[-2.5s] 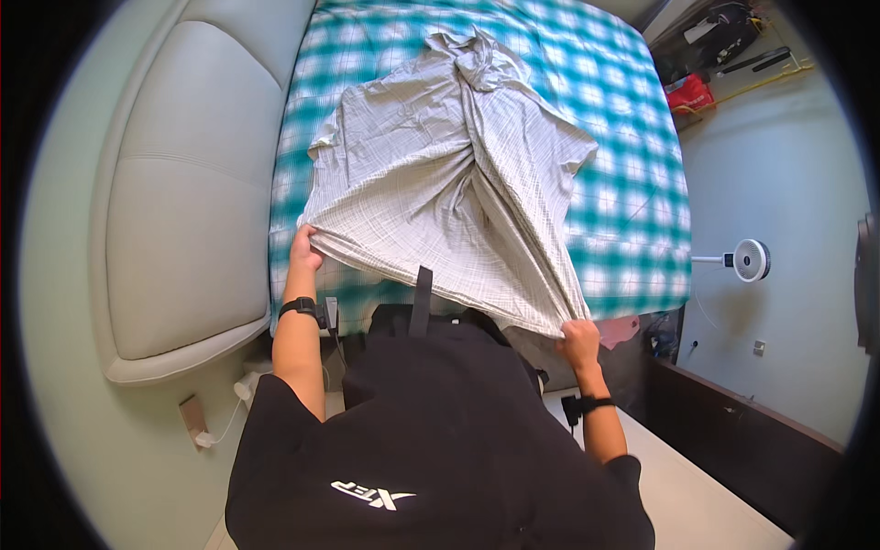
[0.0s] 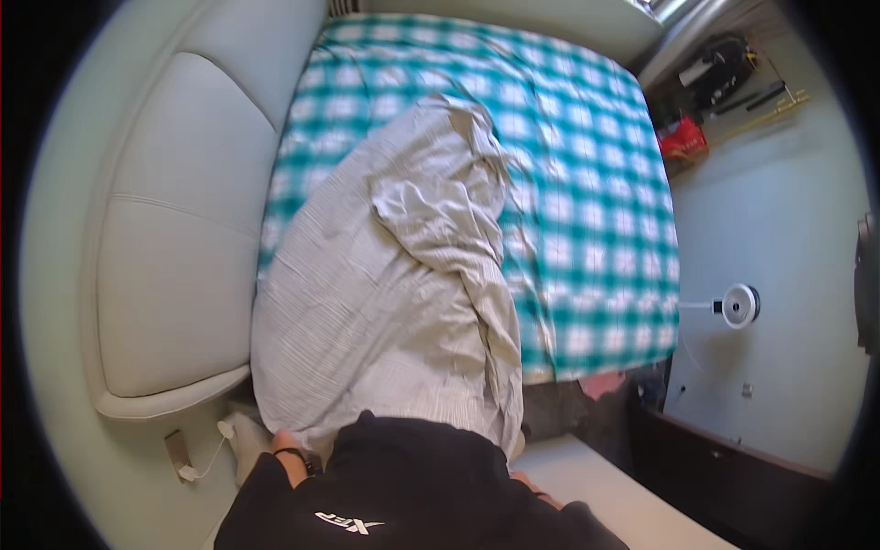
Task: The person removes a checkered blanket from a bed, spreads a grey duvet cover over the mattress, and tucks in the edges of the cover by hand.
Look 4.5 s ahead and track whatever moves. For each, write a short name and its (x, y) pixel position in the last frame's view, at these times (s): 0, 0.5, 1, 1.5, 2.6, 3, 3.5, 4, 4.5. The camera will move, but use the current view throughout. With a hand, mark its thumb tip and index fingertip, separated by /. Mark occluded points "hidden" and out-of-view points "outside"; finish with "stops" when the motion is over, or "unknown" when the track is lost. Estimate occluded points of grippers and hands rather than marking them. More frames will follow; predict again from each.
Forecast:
grey duvet cover: (392, 275) (383, 218) (372, 109) (398, 212) (490, 214) (490, 215) (470, 222) (448, 190) (521, 147)
teal checkered blanket: (550, 206) (550, 206) (550, 206) (550, 206) (550, 206) (550, 206) (550, 206) (550, 206) (352, 340)

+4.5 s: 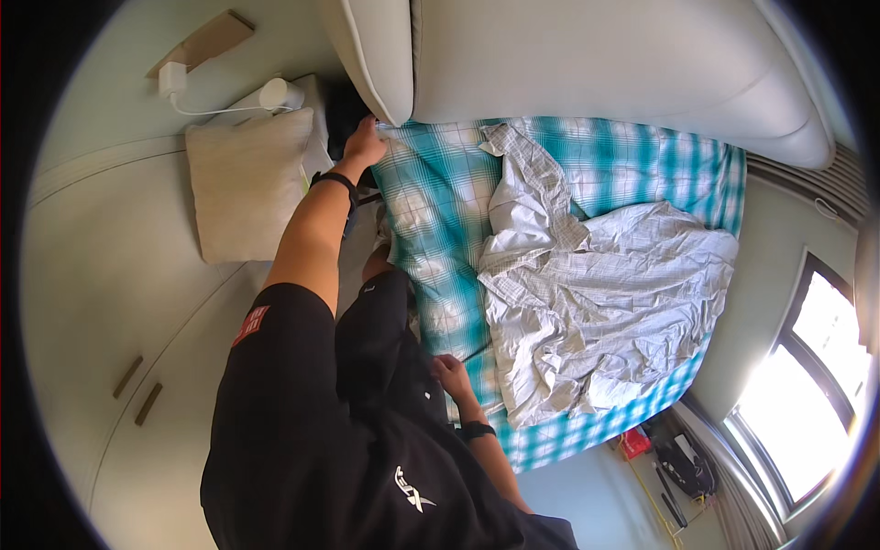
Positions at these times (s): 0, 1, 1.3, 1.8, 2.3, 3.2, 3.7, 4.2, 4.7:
grey duvet cover: (598, 289) (598, 289) (598, 289) (598, 289) (598, 289) (598, 289) (598, 289) (543, 376) (502, 333)
teal checkered blanket: (454, 241) (550, 236) (593, 266) (634, 322) (621, 403) (610, 447) (588, 400) (539, 451) hidden
left hand: (383, 134)/(376, 113) (475, 304)/(467, 294) (495, 345)/(481, 324) (626, 299)/(631, 257) (599, 332)/(585, 326) (528, 495)/(532, 478) (541, 400)/(541, 387) outside unknown
right hand: (436, 357)/(434, 356) (523, 254)/(514, 249) (545, 286)/(549, 269) (523, 368)/(521, 359) (472, 494)/(466, 487) (545, 420)/(545, 412) (540, 422)/(525, 399) (524, 442)/(517, 432) (581, 455)/(580, 454)

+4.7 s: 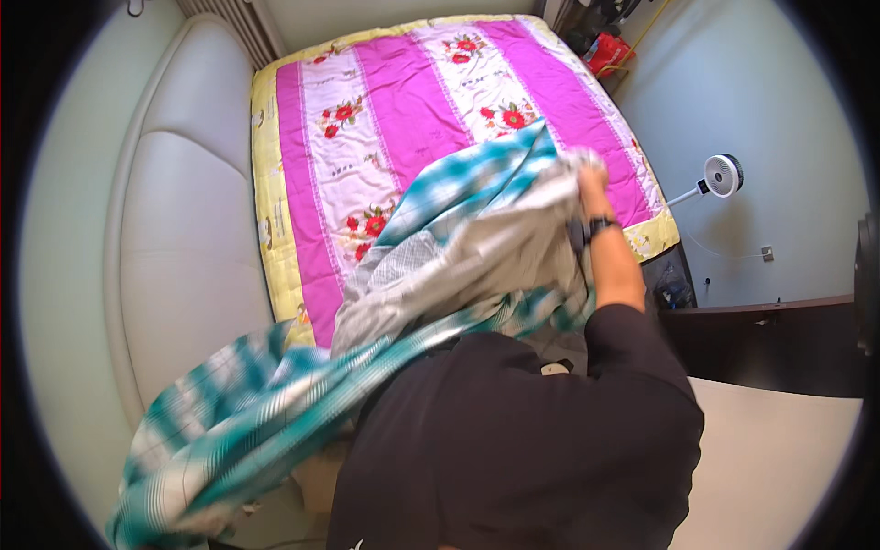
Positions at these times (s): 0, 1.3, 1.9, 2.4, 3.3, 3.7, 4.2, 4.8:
grey duvet cover: (481, 254) (395, 133) stops
teal checkered blanket: hidden (296, 337) (371, 338) (321, 406) (416, 362) (427, 358) (383, 422) (344, 497)
right hand: (577, 151)/(583, 148) (327, 341)/(321, 324) (421, 277)/(395, 233) (377, 388)/(367, 390) (434, 363)/(419, 336) (445, 330)/(448, 334) (368, 407)/(375, 419) (334, 538)/(344, 537)

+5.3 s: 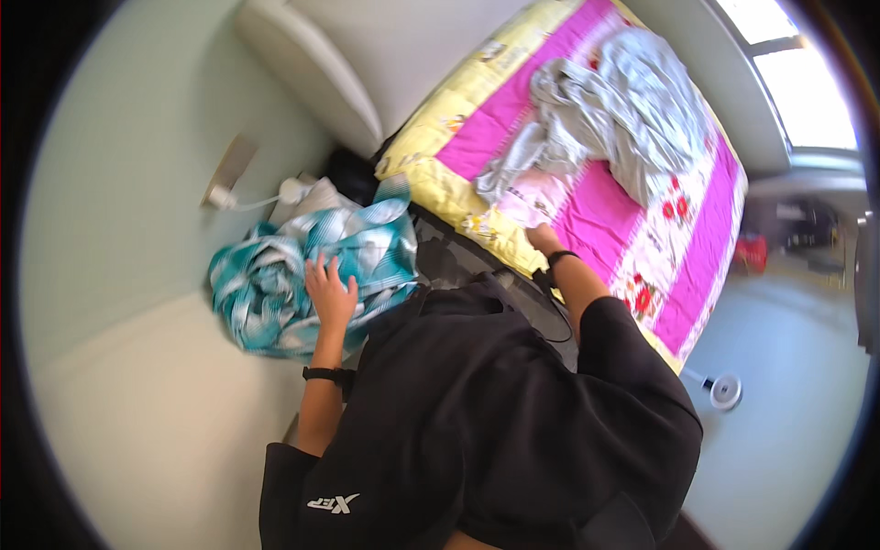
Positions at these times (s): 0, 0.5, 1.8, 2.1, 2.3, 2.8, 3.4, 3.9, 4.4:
grey duvet cover: (619, 113) (619, 113) (624, 124) (636, 128) (641, 149) (647, 181) (647, 273) (628, 315) (645, 323)
teal checkered blanket: (309, 275) (296, 259) stops
left hand: (350, 275)/(333, 255) (404, 253)/(394, 253) (547, 173)/(544, 174) (566, 223)/(561, 222) (595, 280)/(587, 272) (646, 276)/(640, 259) (625, 290)/(634, 291) (568, 317)/(574, 311) (648, 121)/(647, 118)
right hand: (528, 225)/(534, 233) (562, 304)/(559, 313) (560, 368)/(554, 371) (567, 302)/(590, 299) (578, 265)/(598, 242) (655, 291)/(655, 285) (670, 423)/(669, 416) (664, 490)/(670, 480) (702, 501)/(707, 495)

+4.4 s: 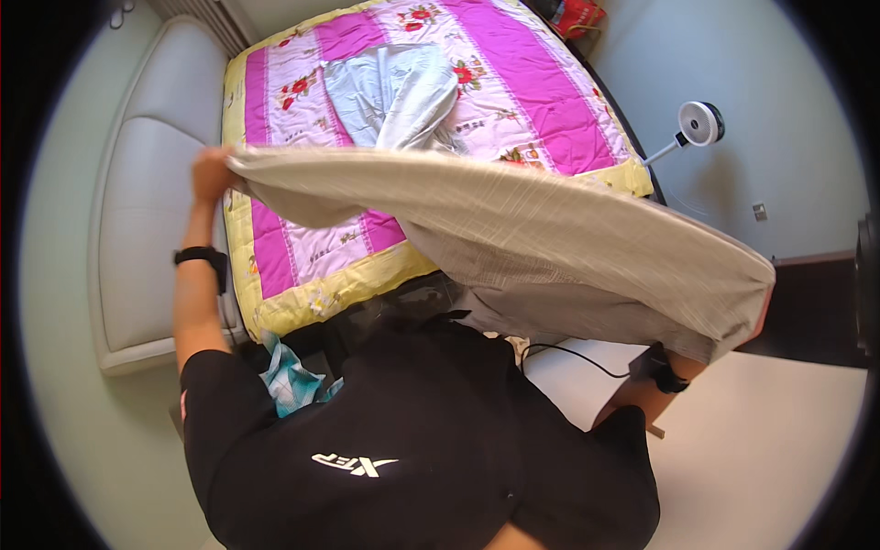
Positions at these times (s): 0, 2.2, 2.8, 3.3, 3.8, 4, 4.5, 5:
grey duvet cover: (481, 206) (352, 166) (355, 173) (320, 104) (286, 30) (320, 63) (330, 149) (330, 137)
left hand: (232, 155)/(229, 155) (288, 384)/(285, 387) (330, 450)/(326, 451) unknown
right hand: (764, 287)/(766, 266) (507, 232)/(510, 237) (566, 325)/(573, 329) unknown

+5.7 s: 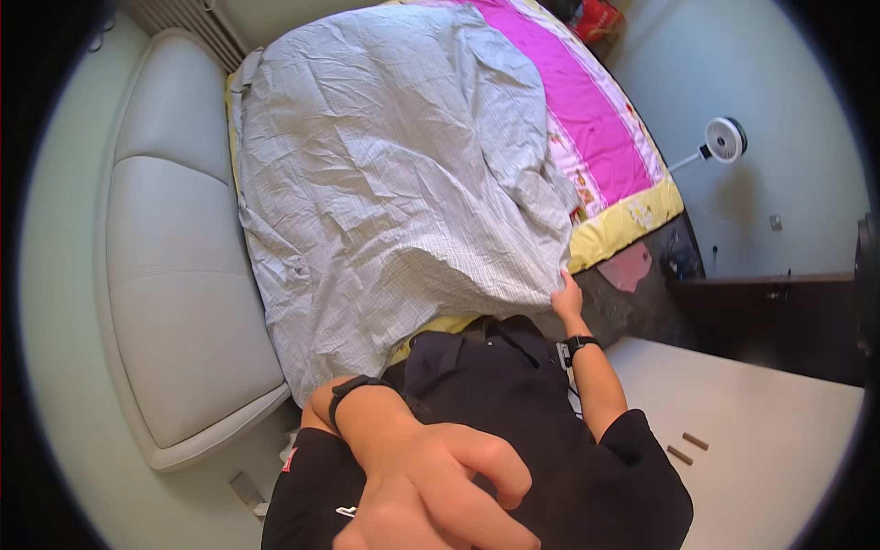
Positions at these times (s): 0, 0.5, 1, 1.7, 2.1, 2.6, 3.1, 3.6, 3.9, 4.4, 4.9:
grey duvet cover: (399, 186) (453, 177) (449, 169) (482, 135) (487, 134) (620, 152) (692, 154) (650, 139) (660, 132) (701, 116) (701, 116)
left hand: outside (663, 304)/(662, 296) (475, 280)/(463, 277) (565, 235)/(563, 224) (555, 218)/(554, 209) (655, 228)/(655, 226) (701, 224)/(701, 222) (691, 218)/(690, 217) (700, 213)/(696, 213) (678, 183)/(671, 185) (693, 130)/(687, 129)
right hand: (558, 286)/(563, 267) (566, 276)/(566, 259) (562, 315)/(557, 304) (614, 368)/(611, 371) (658, 368)/(654, 368) (686, 289)/(684, 292) (686, 206)/(679, 216) (669, 209)/(668, 213) (679, 197)/(676, 198) (726, 150)/(723, 141) (731, 135)/(729, 125)

